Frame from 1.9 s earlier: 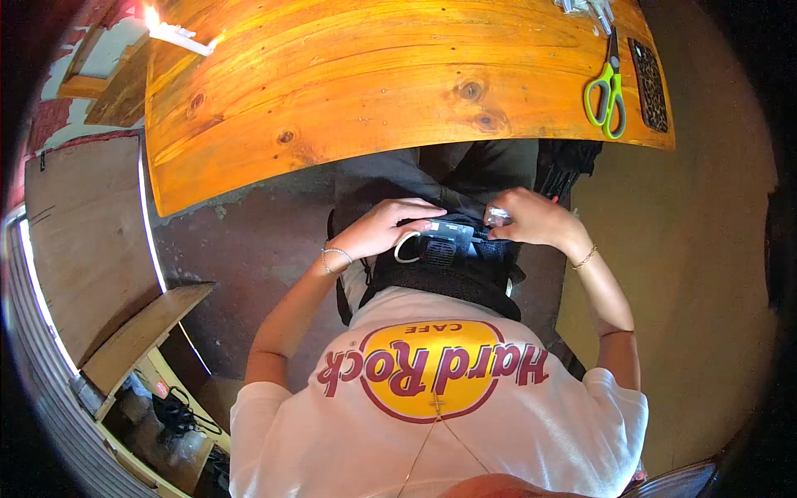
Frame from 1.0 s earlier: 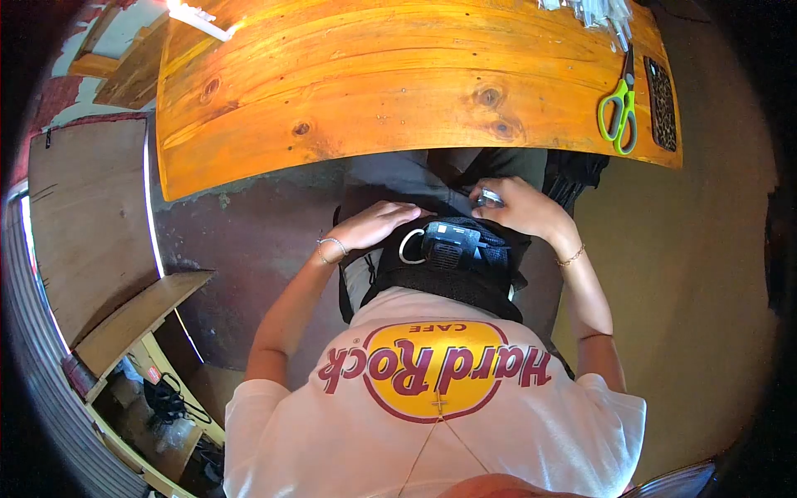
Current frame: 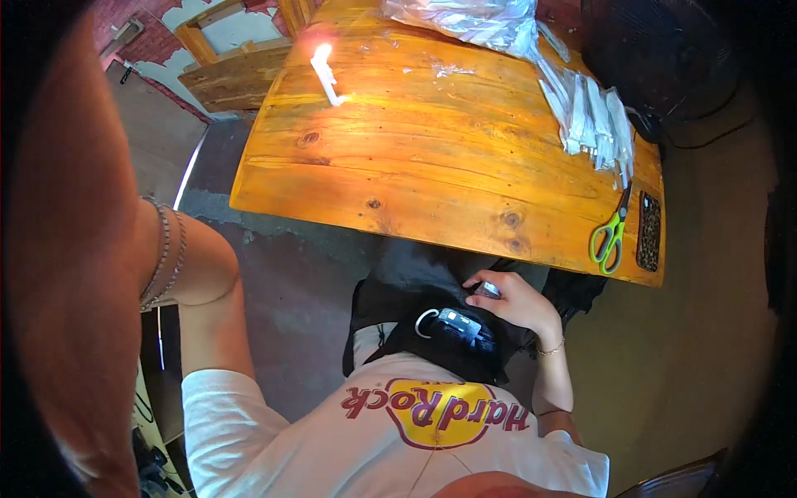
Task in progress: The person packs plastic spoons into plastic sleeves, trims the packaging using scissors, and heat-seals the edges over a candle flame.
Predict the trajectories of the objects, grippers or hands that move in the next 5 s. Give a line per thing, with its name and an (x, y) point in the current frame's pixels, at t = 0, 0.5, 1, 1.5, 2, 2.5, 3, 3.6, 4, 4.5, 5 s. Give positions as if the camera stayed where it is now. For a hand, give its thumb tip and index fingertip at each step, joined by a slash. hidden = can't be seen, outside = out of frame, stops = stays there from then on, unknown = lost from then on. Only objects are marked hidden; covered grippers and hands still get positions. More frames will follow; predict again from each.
white plastic cutlery in a clear sleeve: (489, 289) (486, 288) (482, 268) (500, 176) (496, 179) (492, 178) (482, 191) (478, 193) (476, 202) (478, 199) (478, 182)
right hand: (471, 302)/(472, 287) (469, 300)/(468, 284) (462, 268)/(460, 255) (569, 132)/(512, 132) (573, 137)/(551, 126) (525, 178)/(538, 155) (500, 199)/(513, 174) (500, 196)/(510, 182) (499, 207)/(517, 180) (489, 193)/(507, 169) (484, 196)/(503, 161)

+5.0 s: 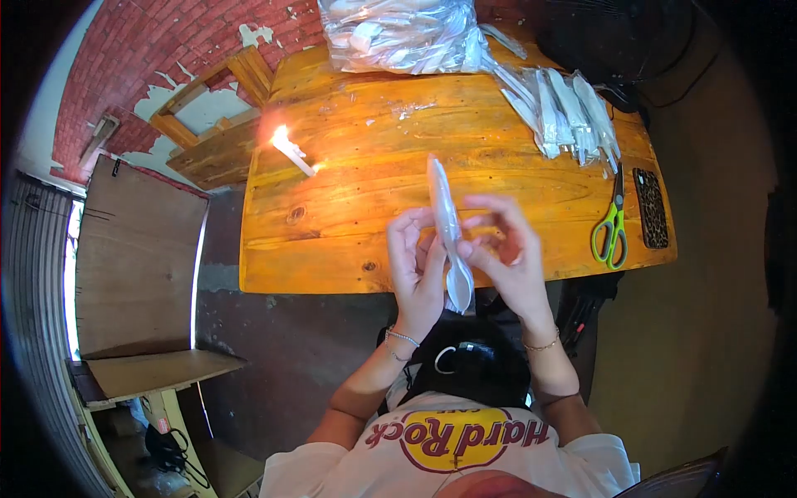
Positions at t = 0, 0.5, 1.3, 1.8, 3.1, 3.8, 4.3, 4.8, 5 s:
white plastic cutlery in a clear sleeve: (450, 234) (459, 213) (462, 226) (472, 235) (481, 250) (476, 259) (471, 286) (472, 286) (466, 291)
left hand: (441, 238)/(420, 210) (426, 238)/(426, 222) (431, 241)/(430, 228) (433, 229)/(425, 207) (480, 230)/(485, 212) (443, 215)/(495, 225) (461, 272)/(509, 251) (466, 276)/(508, 251) (471, 277)/(505, 254)
right hand: (458, 247)/(470, 206) (472, 241)/(479, 188) (475, 253)/(472, 218) (482, 259)/(466, 226) (538, 248)/(542, 226) (506, 241)/(514, 218) (528, 259)/(521, 244) (532, 252)/(528, 234) (521, 263)/(505, 249)

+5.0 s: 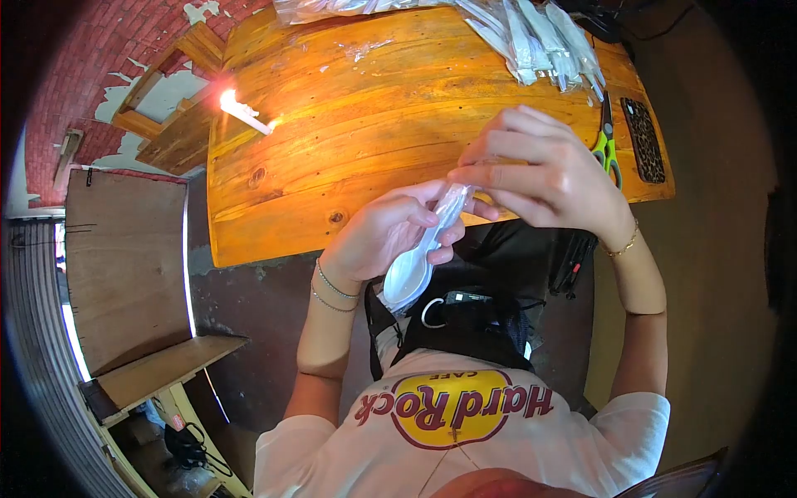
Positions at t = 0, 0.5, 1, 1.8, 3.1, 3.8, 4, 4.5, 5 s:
white plastic cutlery in a clear sleeve: (436, 230) (436, 226) (428, 232) (430, 247) (416, 158) (410, 143) (420, 146) stops
green-handled scissors: (605, 141) (605, 141) (605, 141) (605, 141) (600, 166) (500, 260) (496, 248) (487, 249) (489, 252)
left hand: (437, 213)/(480, 185) (446, 201)/(479, 198) (440, 190)/(471, 213) (452, 205)/(482, 235) (382, 124)/(435, 151) (378, 117)/(438, 145) (390, 119)/(456, 151) (380, 129)/(461, 152) (388, 126)/(465, 156)
right hand: (499, 192)/(476, 176) (496, 197)/(486, 186) (484, 200)/(466, 185) (476, 203)/(480, 185) (604, 197)/(613, 173) (577, 333)/(495, 266) (575, 331)/(493, 256) (555, 342)/(487, 249) (524, 327)/(492, 249)

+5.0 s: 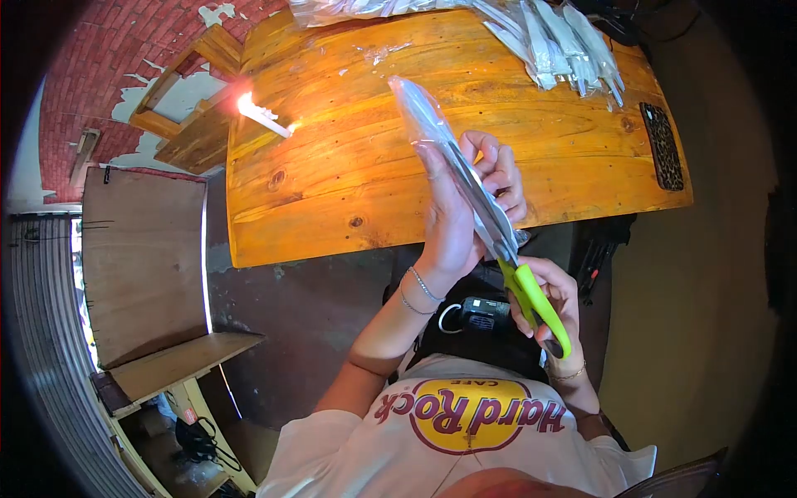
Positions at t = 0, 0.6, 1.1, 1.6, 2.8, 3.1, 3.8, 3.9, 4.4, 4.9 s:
white plastic cutlery in a clear sleeve: (446, 158) (443, 159) (441, 159) (453, 175) (468, 210) (459, 194) (457, 168) stops
green-handled scissors: (508, 263) (520, 262) (523, 264) (616, 185) (571, 158) (570, 150) (577, 178) (577, 189) (559, 263) (534, 261)
left hand: (408, 136)/(485, 166) (403, 131)/(476, 157) (400, 131)/(474, 156) (435, 135)/(466, 147) (456, 154)/(525, 211) (427, 133)/(518, 175) (409, 126)/(493, 131) (403, 126)/(487, 127) (402, 121)/(498, 130) (411, 125)/(504, 134)
right hand: (539, 339)/(511, 258) (571, 333)/(518, 265) (574, 331)/(521, 265) (596, 231)/(623, 189) (573, 165)/(581, 136) (584, 208)/(598, 200) (588, 215)/(598, 195) (591, 228)/(595, 201) (591, 331)/(550, 271) (548, 332)/(526, 266)

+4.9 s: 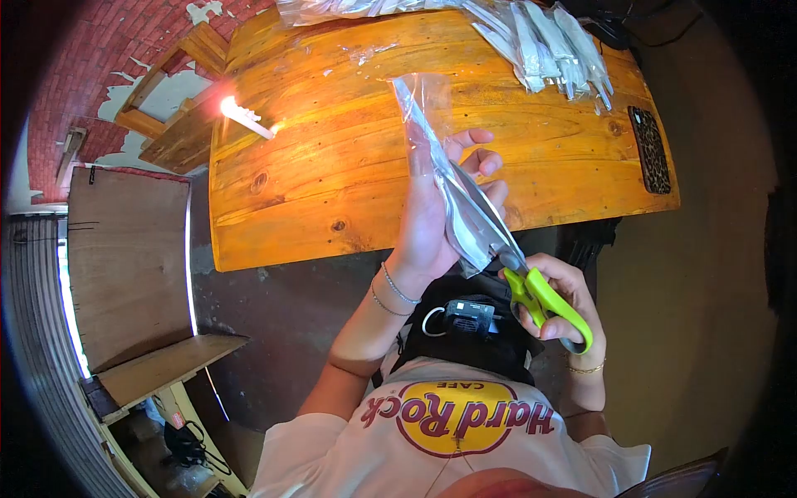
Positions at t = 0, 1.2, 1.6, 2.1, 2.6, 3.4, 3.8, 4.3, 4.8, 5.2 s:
white plastic cutlery in a clear sleeve: (440, 172) (439, 172) (442, 173) (433, 168) (439, 168) (466, 205) (473, 197) (470, 193) (457, 205) (451, 222)
green-handled scissors: (518, 268) (497, 264) (499, 266) (548, 262) (571, 152) (564, 153) stops
left hand: (394, 129)/(490, 139) (404, 137)/(488, 144) (409, 138)/(492, 148) (378, 132)/(473, 142) (462, 163)/(466, 151) (480, 221)/(485, 197) (486, 213)/(488, 199) (480, 210)/(482, 197) (458, 227)/(463, 213) (471, 236)/(465, 231)
right hand: (532, 339)/(511, 272) (501, 323)/(485, 291) (504, 325)/(488, 288) (539, 314)/(542, 277) (584, 179)/(595, 154) (490, 202)/(493, 182) (504, 214)/(505, 197) (502, 195)/(506, 182) (561, 145)/(570, 135) (552, 108)/(542, 116)

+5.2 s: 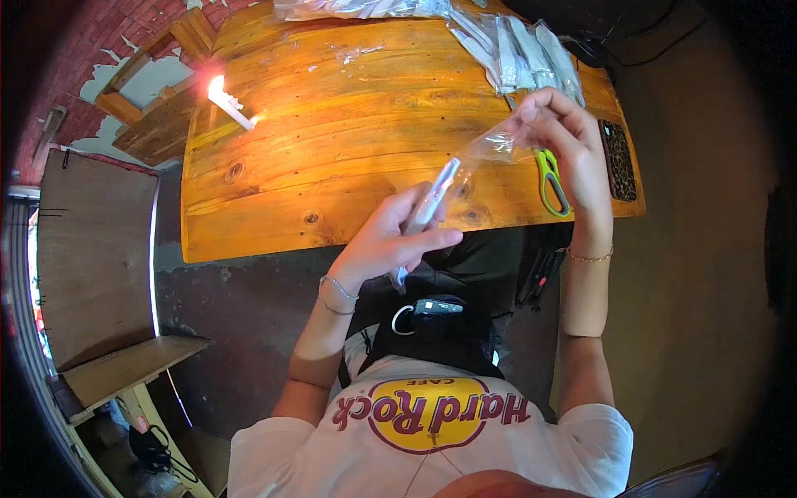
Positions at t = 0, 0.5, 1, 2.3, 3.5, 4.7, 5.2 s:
white plastic cutlery in a clear sleeve: (430, 212) (419, 220) (418, 227) (452, 184) (391, 172) (405, 178) (405, 177)
left hand: (448, 227)/(441, 223) (415, 229)/(436, 238) (408, 239)/(433, 253) (428, 213)/(455, 188) (385, 122)/(389, 107) (418, 138)/(416, 133) (392, 128)/(402, 108)
right hand: (530, 110)/(520, 117) (513, 83)/(493, 74) (514, 117)/(496, 108) (471, 152)/(462, 151) (432, 211)/(426, 206) (441, 175)/(436, 175) (419, 175)/(417, 167)

